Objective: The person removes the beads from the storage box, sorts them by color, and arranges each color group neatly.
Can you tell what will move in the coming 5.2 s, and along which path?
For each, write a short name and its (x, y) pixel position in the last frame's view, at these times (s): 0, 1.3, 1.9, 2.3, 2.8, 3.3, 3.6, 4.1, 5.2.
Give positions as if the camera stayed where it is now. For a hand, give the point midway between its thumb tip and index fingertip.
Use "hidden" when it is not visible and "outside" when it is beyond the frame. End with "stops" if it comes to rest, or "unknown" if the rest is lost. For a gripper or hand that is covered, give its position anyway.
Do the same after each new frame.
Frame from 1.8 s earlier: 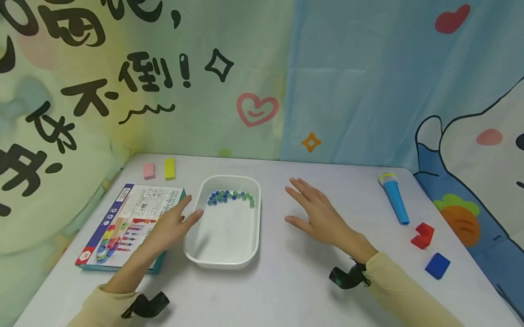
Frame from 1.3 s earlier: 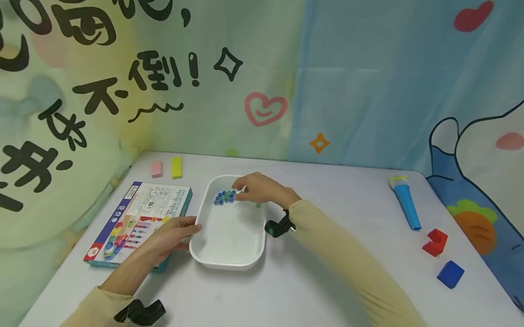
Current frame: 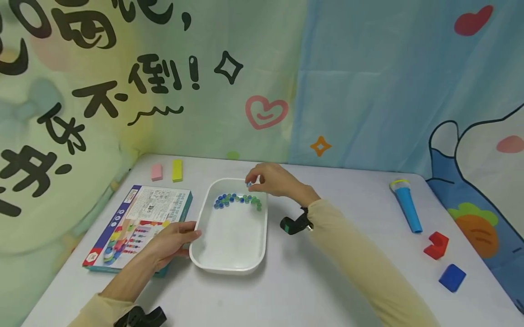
blue glass bead: (249, 184) (286, 206) stops
blue glass bead: hidden hidden hidden hidden (239, 194) (296, 188) (294, 203) stops
right hand: (255, 189) (286, 193) (244, 198) (250, 199) (247, 195) (299, 190) (300, 203) (296, 205) (267, 183)

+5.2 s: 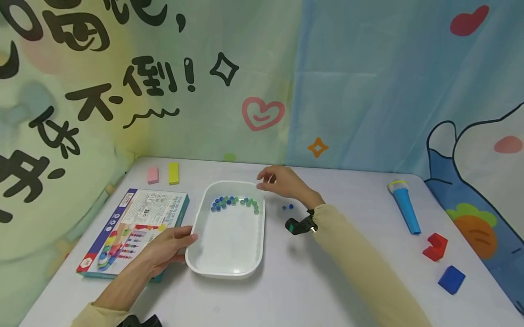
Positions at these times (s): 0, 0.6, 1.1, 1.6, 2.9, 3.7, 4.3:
blue glass bead: hidden hidden hidden (219, 210) (299, 196) (295, 207) (295, 208)
right hand: (264, 185) (235, 203) (235, 209) (224, 216) (303, 196) (299, 207) (300, 208)

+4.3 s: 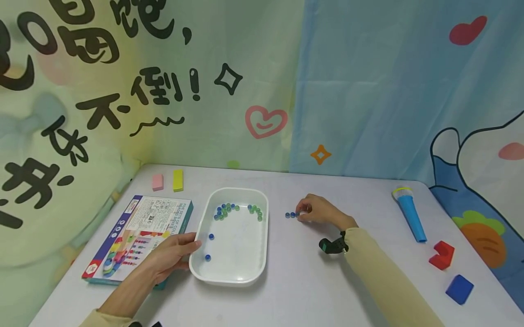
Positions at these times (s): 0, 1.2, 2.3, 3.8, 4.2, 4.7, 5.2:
blue glass bead: (211, 236) (210, 238) (246, 196) (302, 214) stops
right hand: (303, 215) (220, 238) (254, 199) (307, 212) (286, 196) (225, 238) (217, 255)

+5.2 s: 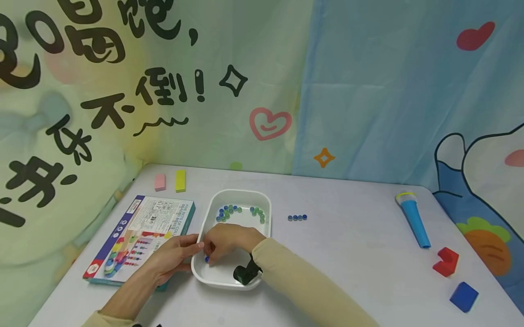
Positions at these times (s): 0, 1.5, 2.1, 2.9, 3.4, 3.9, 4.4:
blue glass bead: (207, 260) (302, 200) (310, 217) stops
right hand: (219, 257) (309, 202) (317, 216) (317, 214) (268, 199) (229, 215) (225, 222)

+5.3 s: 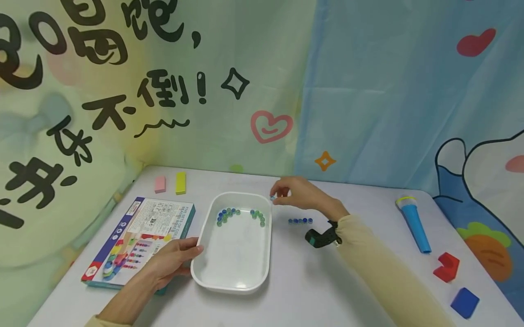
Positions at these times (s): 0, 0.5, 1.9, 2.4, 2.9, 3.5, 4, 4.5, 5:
blue glass bead: (272, 197) (317, 213) (315, 220) stops
blue glass bead: hidden hidden hidden hidden hidden (222, 218) (274, 192) (329, 217) (320, 219)
right hand: (278, 201) (321, 214) (316, 210) (245, 205) (228, 218) (229, 222) (280, 197) (332, 216) (325, 219)

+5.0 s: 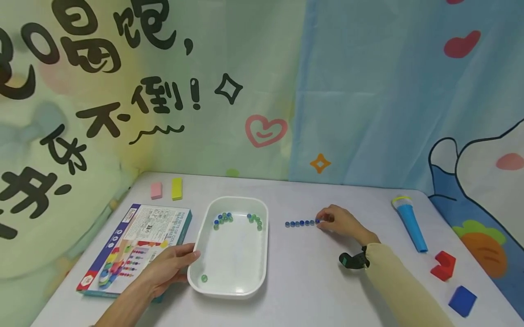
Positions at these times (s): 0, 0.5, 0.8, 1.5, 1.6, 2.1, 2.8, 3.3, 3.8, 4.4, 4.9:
blue glass bead: hidden hidden hidden hidden hidden (220, 222) (221, 227) (291, 198) (326, 219) stops
right hand: (322, 221) (322, 222) (323, 219) (243, 209) (234, 215) (227, 227) (230, 228) (296, 201) (329, 219) stops

